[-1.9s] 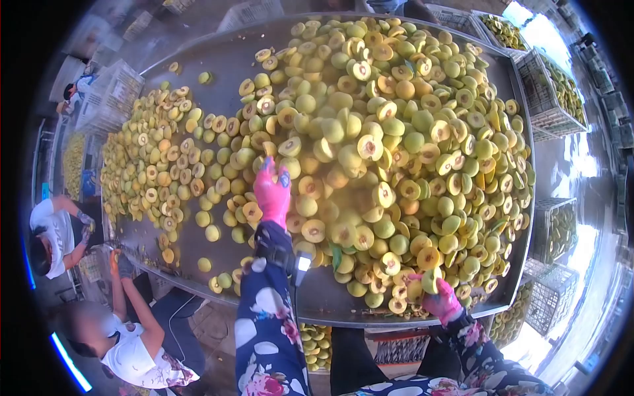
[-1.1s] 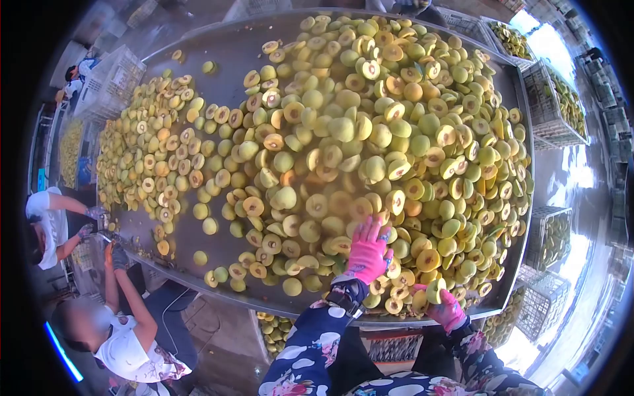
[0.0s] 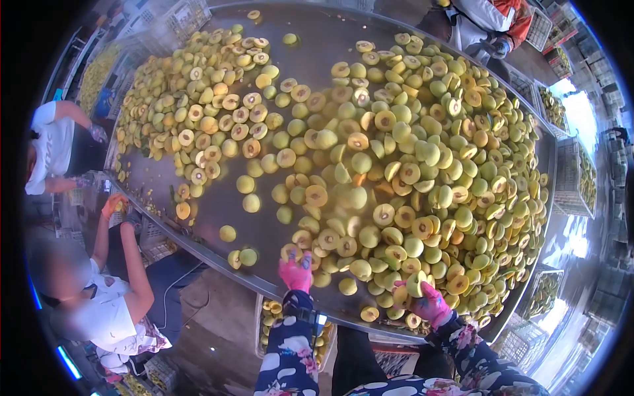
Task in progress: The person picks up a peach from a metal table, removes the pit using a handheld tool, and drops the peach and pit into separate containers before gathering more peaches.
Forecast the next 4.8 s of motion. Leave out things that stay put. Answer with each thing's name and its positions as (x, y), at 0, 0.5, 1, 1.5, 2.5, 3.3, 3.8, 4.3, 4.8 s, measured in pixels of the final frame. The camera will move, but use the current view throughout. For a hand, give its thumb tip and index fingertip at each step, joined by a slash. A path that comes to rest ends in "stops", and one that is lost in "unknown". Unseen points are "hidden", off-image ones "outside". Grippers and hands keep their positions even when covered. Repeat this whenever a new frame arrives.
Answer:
yellow-green peach half: (416, 284) (349, 226) hidden hidden hidden hidden hidden hidden hidden
left hand: (307, 256)/(292, 251) (279, 261)/(258, 243) (285, 265)/(262, 242) (279, 266)/(260, 244) (379, 304)/(369, 298) (373, 304)/(366, 298) (383, 305)/(376, 296) (387, 311)/(384, 305) (389, 309)/(386, 302)
right hand: (426, 282)/(402, 280) (354, 223)/(339, 220) (119, 25)/(134, 22) (277, 214)/(278, 220) (443, 353)/(437, 357) (425, 335)/(420, 334) (408, 349)/(403, 345) (504, 239)/(506, 232) (513, 237)/(509, 228)

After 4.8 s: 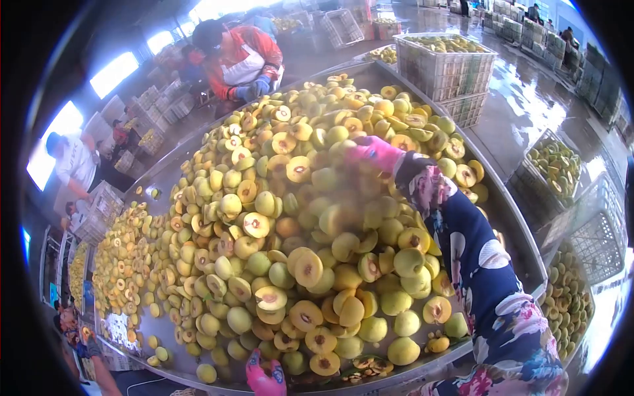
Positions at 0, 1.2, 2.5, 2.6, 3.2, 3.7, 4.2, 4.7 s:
metal pitting tool: hidden hidden (335, 389) (346, 386) outside outside outside outside
yellow peach half: hidden hidden (263, 379) (269, 368) outside outside outside outside
left hand: (275, 360)/(258, 349) (307, 384)/(290, 382) (255, 374)/(241, 369) (267, 370)/(250, 363) outside outside/(372, 390) outside/(371, 386) outside/(377, 388)
right hand: (345, 153)/(343, 155) (467, 356)/(462, 349) outside/(337, 382) outside/(346, 380) outside outside outside outside

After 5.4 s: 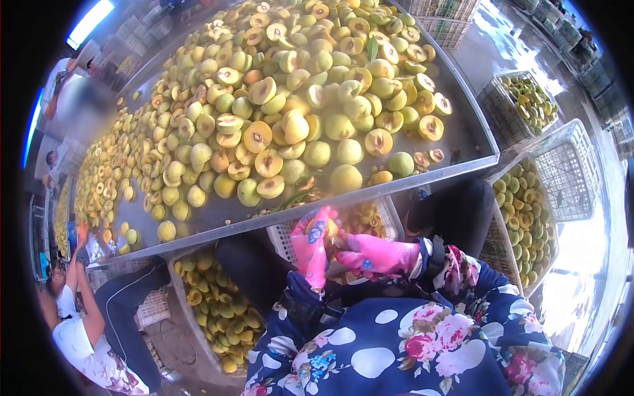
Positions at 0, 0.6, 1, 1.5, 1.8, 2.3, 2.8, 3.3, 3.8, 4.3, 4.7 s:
metal pitting tool: (340, 243) (366, 240) (366, 234) (359, 238) (363, 238) (368, 236) (324, 241) (328, 231) (337, 236) (338, 241) (328, 249)
yellow peach half: (225, 186) (225, 186) (225, 186) (225, 186) (225, 186) (230, 187) (271, 226) (310, 231) (321, 234) (327, 237) (321, 240)
left hand: (325, 211)/(330, 211) (235, 257)/(236, 248) (166, 295)/(164, 296) (193, 285)/(191, 283) (167, 265)/(166, 266) (231, 194)/(224, 170) (247, 211)/(278, 202) (287, 213)/(313, 207) (309, 214)/(322, 212) (318, 217)/(314, 212) (315, 222)/(315, 219)
right hand: (338, 258)/(343, 261) (367, 247)/(371, 254) (368, 242)/(372, 248) (360, 246)/(364, 250) (360, 246)/(363, 249) (359, 246)/(365, 251) (331, 256)/(333, 252) (337, 253)/(348, 242) (341, 253)/(351, 243) (341, 257)/(345, 255) (339, 269)/(337, 268)

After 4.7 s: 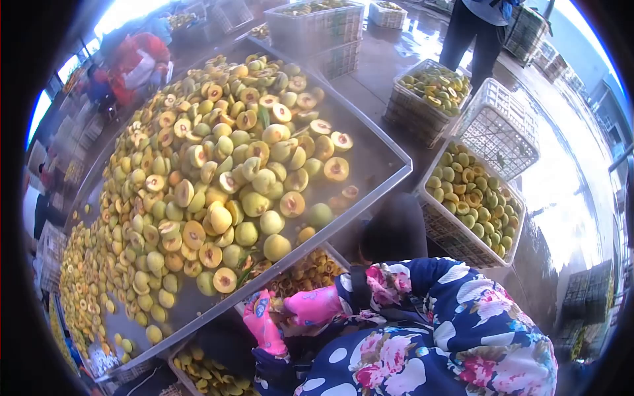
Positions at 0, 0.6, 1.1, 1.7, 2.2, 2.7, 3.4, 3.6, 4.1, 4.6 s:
metal pitting tool: (280, 312) (279, 318) (316, 284) (311, 299) (324, 290) (324, 282) (270, 304) (260, 302) (274, 299) (282, 303)
yellow peach half: (275, 306) (275, 303) (202, 351) hidden hidden hidden hidden hidden hidden hidden
orange-yellow peach half: (174, 261) (174, 261) (174, 261) (174, 261) (174, 261) (174, 261) (239, 291) (253, 298) (259, 296) (273, 295)
left hand: (262, 293)/(262, 291) (255, 297)/(260, 290) (181, 355)/(182, 341) (200, 380)/(191, 381) (153, 347)/(149, 345) (201, 243)/(193, 229) (206, 289)/(223, 271) (219, 295)/(240, 278) (228, 297)/(242, 279) (255, 286)/(264, 279)
right hand: (296, 325)/(295, 325) (290, 330)/(309, 329) (324, 295)/(330, 293) (315, 308)/(322, 306) (327, 301)/(334, 297) (327, 294)/(336, 291) (279, 321)/(277, 306) (278, 321)/(278, 304) (280, 315)/(273, 292) (297, 314)/(299, 303)

